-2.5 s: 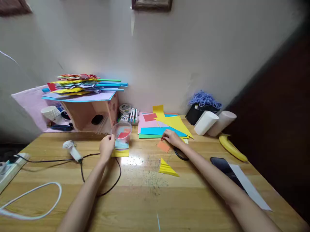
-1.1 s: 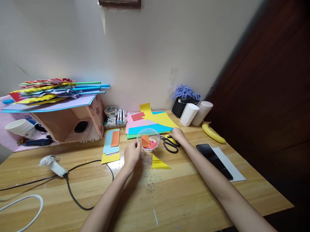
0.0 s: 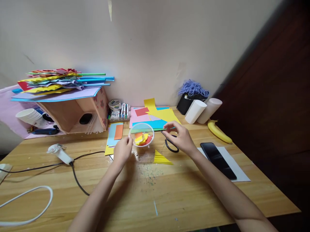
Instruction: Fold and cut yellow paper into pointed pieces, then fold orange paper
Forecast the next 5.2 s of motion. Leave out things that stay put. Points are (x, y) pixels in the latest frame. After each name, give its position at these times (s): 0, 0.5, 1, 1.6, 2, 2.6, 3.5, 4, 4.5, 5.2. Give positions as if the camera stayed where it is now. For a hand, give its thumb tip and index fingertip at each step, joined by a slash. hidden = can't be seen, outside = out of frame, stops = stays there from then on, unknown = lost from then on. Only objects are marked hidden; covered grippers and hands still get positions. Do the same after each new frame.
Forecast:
clear round plastic tub: (141, 136) (133, 143) (139, 147) (140, 161) (145, 171) (149, 169) (151, 158) (135, 144) stops
orange paper scrap: (138, 136) (130, 143) hidden hidden hidden hidden hidden hidden (132, 142) (132, 142)
small yellow paper scraps: (141, 139) (132, 147) hidden hidden hidden hidden hidden hidden hidden hidden
pleated yellow paper triangle: (161, 159) (157, 136) (139, 148) (141, 163) (146, 173) (150, 171) (150, 159) (136, 145) stops
thin pale blue paper strip: (155, 207) (155, 207) (155, 207) (167, 197) hidden hidden hidden hidden hidden hidden
left hand: (131, 138)/(130, 146) (122, 146)/(121, 155) (128, 150)/(129, 157) (128, 170)/(129, 179) (133, 182)/(133, 193) (137, 179)/(137, 189) (141, 159)/(138, 169) (124, 146)/(126, 154) (118, 149)/(125, 158) (116, 148)/(124, 157)
right hand: (165, 134)/(162, 128) (156, 136)/(155, 137) (151, 192)/(149, 193) (172, 212)/(172, 213) (184, 230)/(182, 230) (179, 224)/(182, 229) (154, 151)/(150, 151) (154, 121)/(154, 121) (142, 112)/(142, 110) (140, 110)/(141, 109)

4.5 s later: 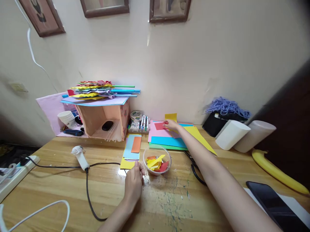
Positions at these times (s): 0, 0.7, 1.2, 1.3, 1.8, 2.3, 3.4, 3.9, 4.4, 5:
red paper rectangle: (160, 126) (162, 125) (180, 137) (177, 129) (173, 119) (155, 103) hidden (132, 144) (132, 144) hidden
small yellow paper rectangle: (171, 118) (171, 118) (171, 118) (171, 118) (171, 123) (142, 102) (128, 157) (132, 158) stops
left hand: (137, 163)/(144, 176) (135, 161)/(142, 175) (137, 161)/(142, 175) (137, 161)/(143, 174) (128, 156)/(134, 167) (123, 154)/(131, 158) (125, 156)/(122, 151) (132, 156)/(132, 152) (134, 159)/(134, 153) (133, 160)/(134, 154)
right hand: (164, 125)/(163, 123) (161, 123)/(162, 122) (178, 133)/(180, 132) (176, 129)/(177, 129) (174, 117)/(176, 117) (156, 104)/(154, 100) unknown

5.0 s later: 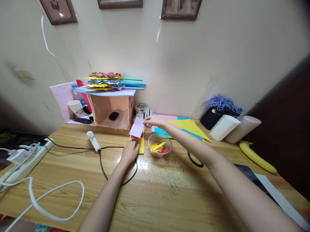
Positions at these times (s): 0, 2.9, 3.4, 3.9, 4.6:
small pale pink paper piece: (137, 127) (135, 134) stops
black scissors: (195, 159) (195, 159) (195, 159) (195, 159) (207, 157)
left hand: (139, 145)/(140, 140) (165, 135)/(164, 129) (163, 132)/(165, 131) (163, 131)/(165, 129) (164, 134)/(164, 130)

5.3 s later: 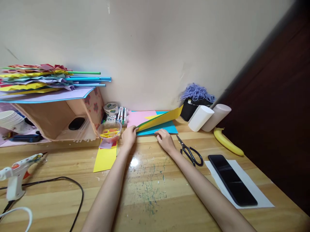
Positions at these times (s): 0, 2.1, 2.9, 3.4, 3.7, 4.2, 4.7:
large yellow paper sheet: (162, 119) (156, 179) (151, 180) (149, 176) (149, 178) stops
stack of colored paper sheets: (153, 119) (149, 130) stops
right hand: (158, 135)/(154, 134) (179, 160)/(173, 160) (170, 165)/(175, 169) (171, 164)/(172, 166) (168, 167)/(171, 167) (168, 168)/(173, 171) (167, 169)/(172, 172)

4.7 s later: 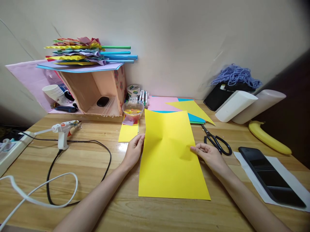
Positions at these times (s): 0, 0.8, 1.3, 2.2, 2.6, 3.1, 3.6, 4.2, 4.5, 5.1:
large yellow paper sheet: (170, 152) (172, 154) (173, 151) (197, 131) (183, 137) (159, 148) (157, 152) (169, 177) (164, 165) (164, 163)
left hand: (145, 137)/(150, 137) (151, 145)/(153, 145) (150, 143)/(154, 140) (154, 146)/(157, 144) (153, 144)/(157, 147) (145, 139)/(152, 138) (149, 143)/(153, 140) (163, 157)/(165, 159) (156, 148)/(155, 154) (154, 147)/(153, 151)
right hand: (191, 148)/(195, 152) (192, 147)/(197, 151) (199, 142)/(194, 135) (200, 146)/(199, 144) (196, 150)/(194, 148) (189, 163)/(172, 154) (177, 175)/(170, 158) (185, 155)/(178, 149) (180, 145)/(176, 143) (180, 143)/(178, 145)

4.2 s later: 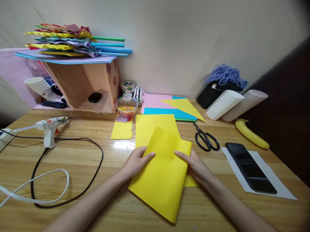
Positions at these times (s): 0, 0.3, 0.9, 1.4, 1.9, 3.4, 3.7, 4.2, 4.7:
large yellow paper sheet: (161, 173) (156, 162) (156, 159) (154, 158) (153, 159) (157, 155) stops
left hand: (156, 153)/(158, 155) (149, 145)/(148, 150) (147, 143)/(146, 148) (145, 142)/(144, 148) (145, 142)/(144, 148) (149, 145)/(150, 145) (148, 144)/(148, 145) (149, 144)/(148, 149) (150, 145)/(148, 149)
right hand: (177, 151)/(170, 146) (172, 142)/(169, 140) (173, 140)/(171, 142) (175, 138)/(175, 142) (178, 137)/(173, 139) (169, 151)/(165, 143) (169, 146)/(167, 148) (171, 144)/(170, 146) (172, 141)/(169, 141)

